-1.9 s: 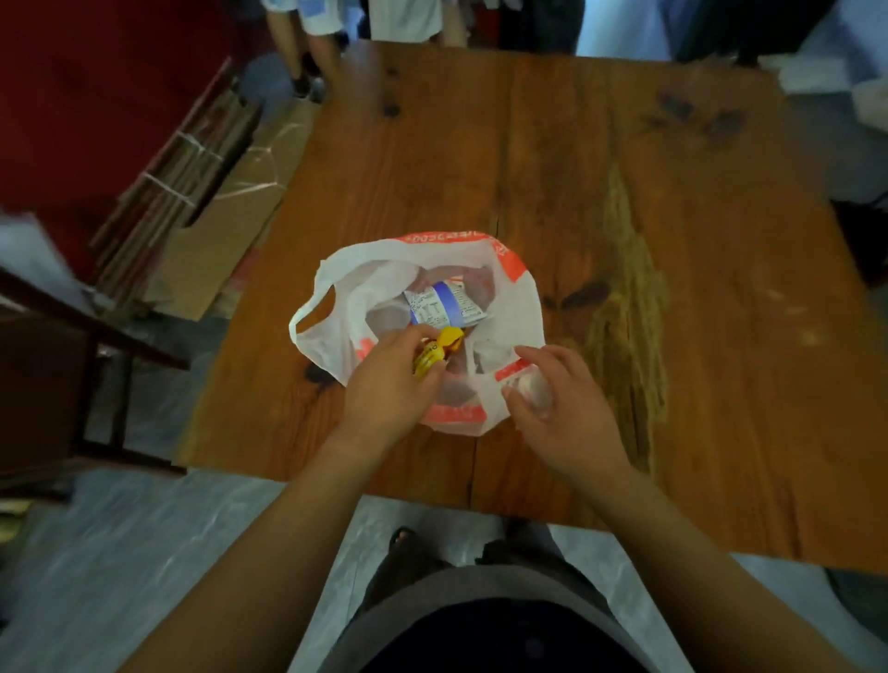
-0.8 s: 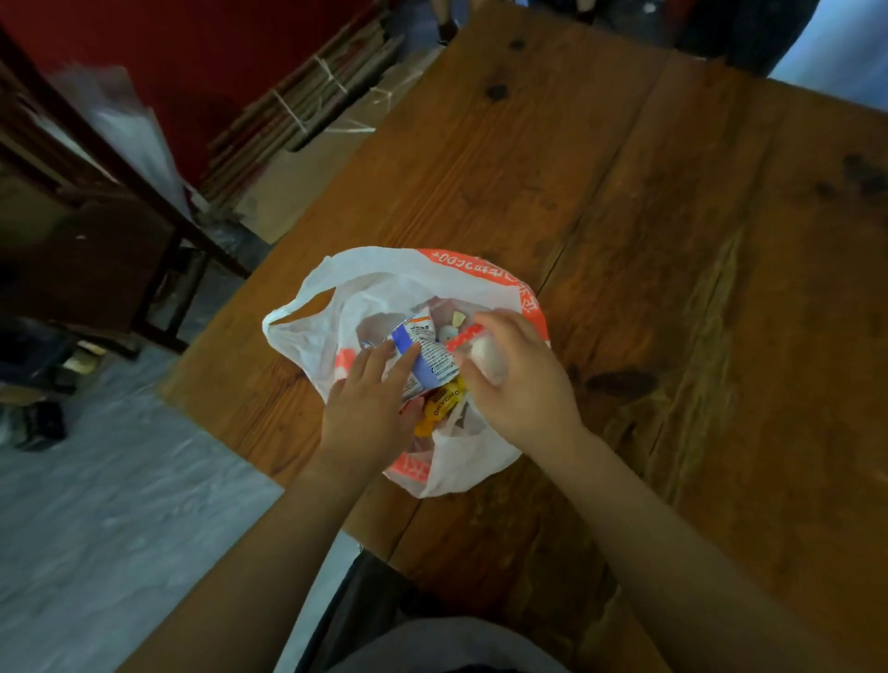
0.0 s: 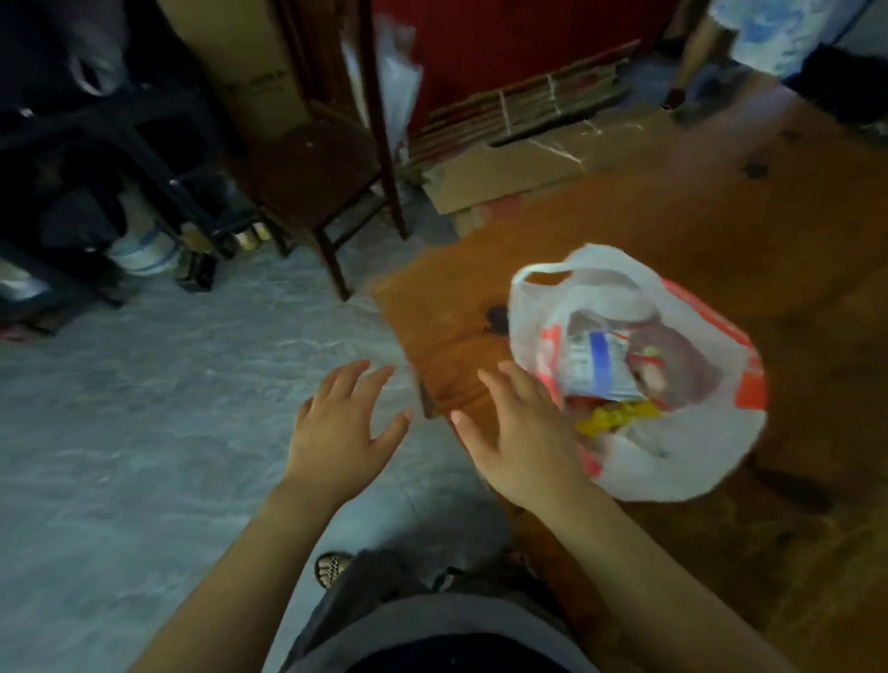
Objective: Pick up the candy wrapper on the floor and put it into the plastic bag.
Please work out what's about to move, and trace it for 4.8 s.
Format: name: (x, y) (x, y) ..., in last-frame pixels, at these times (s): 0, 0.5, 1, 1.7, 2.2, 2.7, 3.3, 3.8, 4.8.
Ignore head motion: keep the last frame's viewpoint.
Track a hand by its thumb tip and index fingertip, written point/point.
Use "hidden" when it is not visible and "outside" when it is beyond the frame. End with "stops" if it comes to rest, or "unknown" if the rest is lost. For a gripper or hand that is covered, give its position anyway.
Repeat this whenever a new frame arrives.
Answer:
left hand: (410, 409)/(389, 366) outside outside outside outside outside outside outside outside
right hand: (456, 411)/(480, 367) outside outside outside outside outside outside outside outside

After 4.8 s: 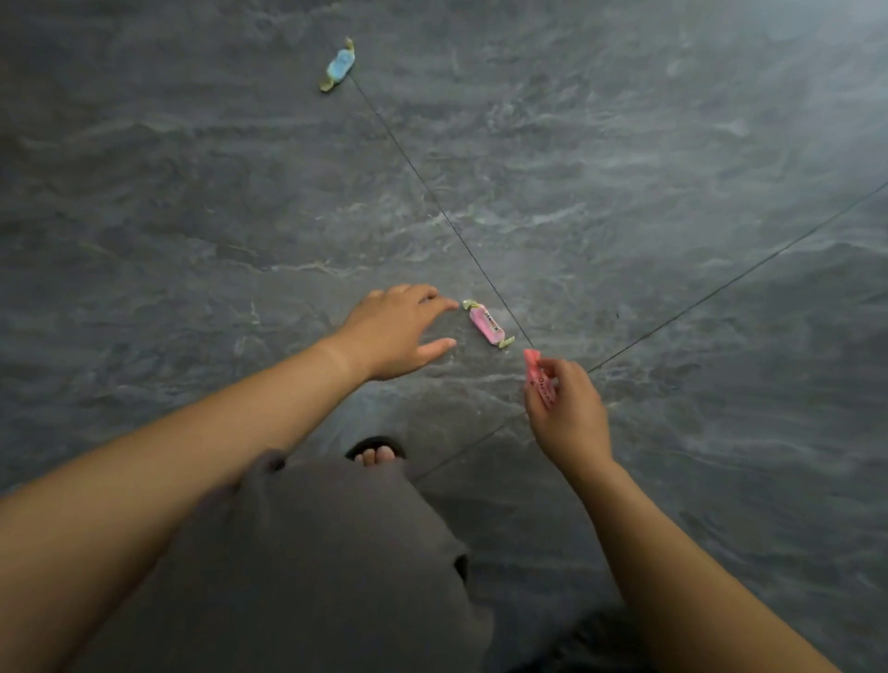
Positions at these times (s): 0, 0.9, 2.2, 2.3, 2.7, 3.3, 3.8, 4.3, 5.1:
light pink candy wrapper with yellow ends: (487, 325) (351, 18) hidden hidden hidden hidden hidden hidden hidden
left hand: (453, 338)/(456, 296) outside/(373, 30) unknown
right hand: (528, 381)/(534, 365) outside unknown

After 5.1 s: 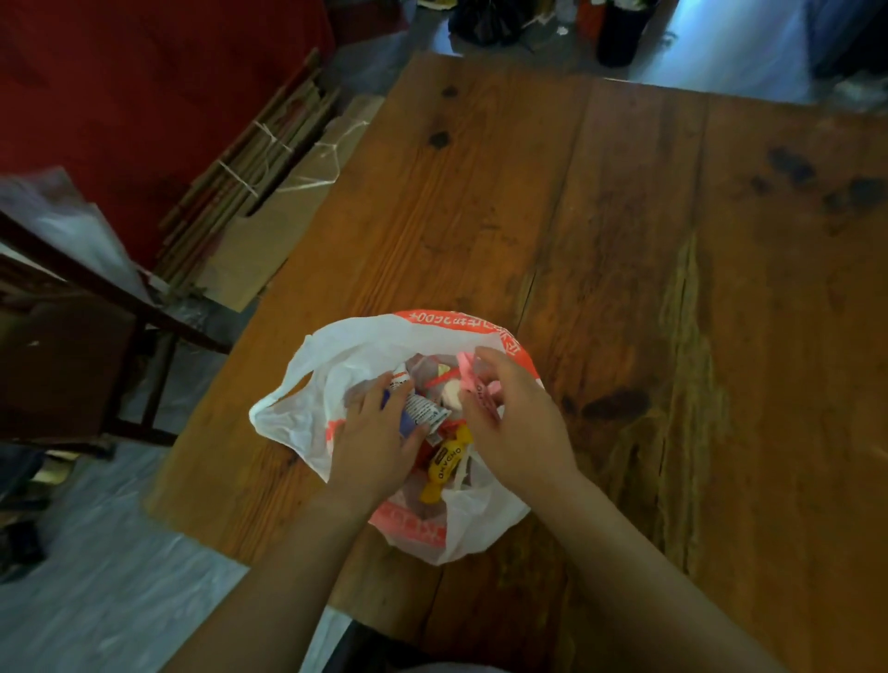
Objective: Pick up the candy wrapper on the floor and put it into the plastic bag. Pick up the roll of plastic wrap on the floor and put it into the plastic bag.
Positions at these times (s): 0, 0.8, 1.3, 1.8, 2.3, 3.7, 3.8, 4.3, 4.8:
coral pink candy wrapper: (475, 383) (380, 477) hidden hidden hidden hidden hidden hidden hidden
left hand: (423, 422)/(406, 376) (164, 633)/(148, 563) outside outside unknown
right hand: (460, 385)/(472, 345) (191, 603)/(222, 529) outside outside unknown

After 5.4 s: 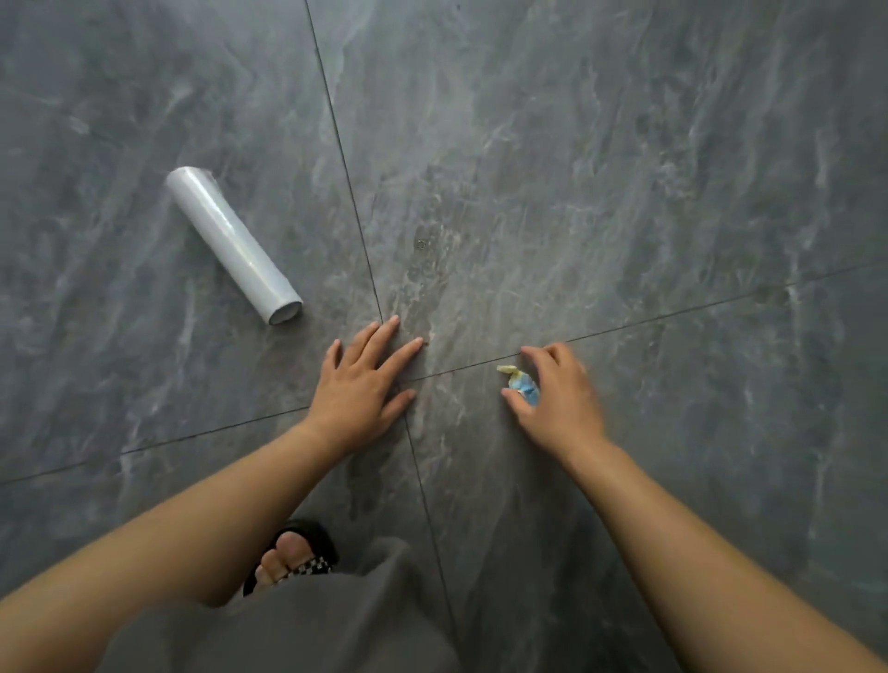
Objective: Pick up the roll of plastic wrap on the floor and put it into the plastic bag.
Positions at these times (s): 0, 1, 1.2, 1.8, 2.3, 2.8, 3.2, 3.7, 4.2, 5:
blue candy wrapper: (523, 387) (418, 333) (431, 344) (508, 392) (552, 309) hidden hidden hidden hidden hidden
white roll of plastic wrap: (235, 246) (246, 246) (277, 256) (394, 342) (220, 246) hidden hidden hidden hidden hidden
left hand: (416, 390)/(416, 337) (253, 269)/(206, 236) (286, 289)/(244, 243) (400, 365)/(394, 302) (235, 317)/(211, 187) unknown
right hand: (506, 389)/(522, 355) (401, 339)/(400, 308) (414, 347)/(413, 318) (499, 402)/(501, 371) (524, 315)/(535, 263) unknown

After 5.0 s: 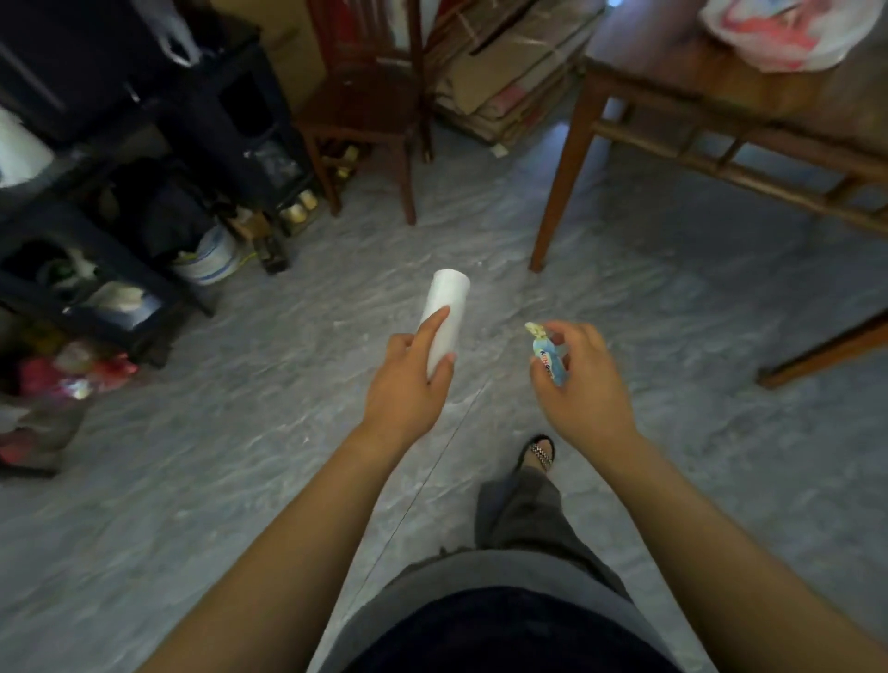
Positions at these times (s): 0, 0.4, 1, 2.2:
blue candy wrapper: (548, 355) (724, 194) (821, 18) hidden
white roll of plastic wrap: (440, 330) (630, 166) (749, 5) outside
left hand: (449, 347)/(439, 299) (633, 179)/(628, 137) (751, 12)/outside (825, 3)/outside
right hand: (536, 353)/(543, 325) (713, 188)/(721, 171) (812, 12)/(825, 2) outside

